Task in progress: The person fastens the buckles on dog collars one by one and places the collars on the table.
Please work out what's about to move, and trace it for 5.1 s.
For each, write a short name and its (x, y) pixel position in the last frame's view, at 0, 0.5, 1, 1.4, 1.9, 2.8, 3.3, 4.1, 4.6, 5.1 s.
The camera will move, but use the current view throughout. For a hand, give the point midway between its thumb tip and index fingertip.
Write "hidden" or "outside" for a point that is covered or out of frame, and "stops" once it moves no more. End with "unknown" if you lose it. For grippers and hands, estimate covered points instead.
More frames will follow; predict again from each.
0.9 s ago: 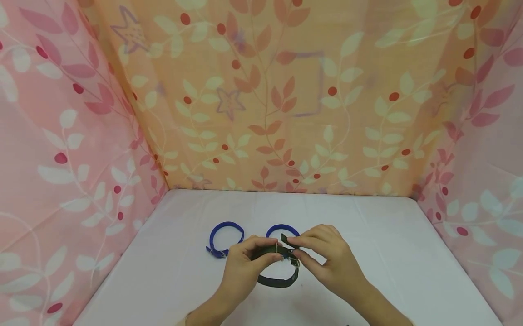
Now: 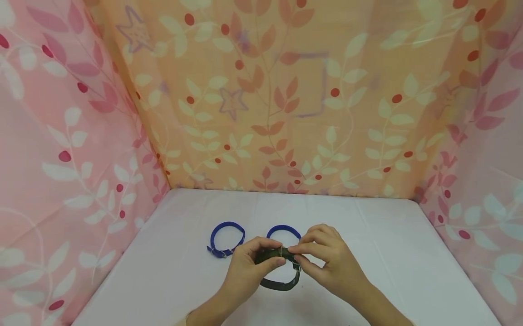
dark green dog collar: (278, 269) (280, 264) (274, 253) (273, 249) (278, 246) (282, 239) (286, 239) (287, 244) (286, 240) (289, 235)
left hand: (283, 256) (283, 259) (272, 247) (264, 241) (264, 241) (263, 234) (264, 232) (264, 239) stops
right hand: (293, 257) (290, 257) (294, 252) (295, 253) (298, 249) (309, 240) (310, 245) (306, 248) (307, 242) (312, 235)

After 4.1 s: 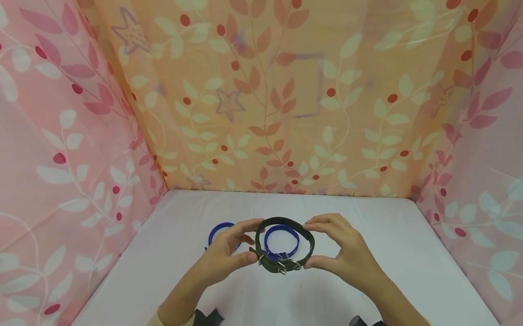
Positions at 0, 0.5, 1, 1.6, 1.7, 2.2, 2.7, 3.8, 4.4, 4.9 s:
dark green dog collar: (284, 244) (284, 240) (286, 235) (294, 229) (296, 229) (314, 231) (329, 234) (334, 240) (333, 243) (333, 244)
left hand: (261, 239) (261, 239) (262, 236) (271, 230) (274, 229) (296, 230) (312, 233) (319, 239) stops
right hand: (303, 248) (304, 241) (309, 235) (315, 230) (317, 231) (334, 235) (347, 240) (349, 244) stops

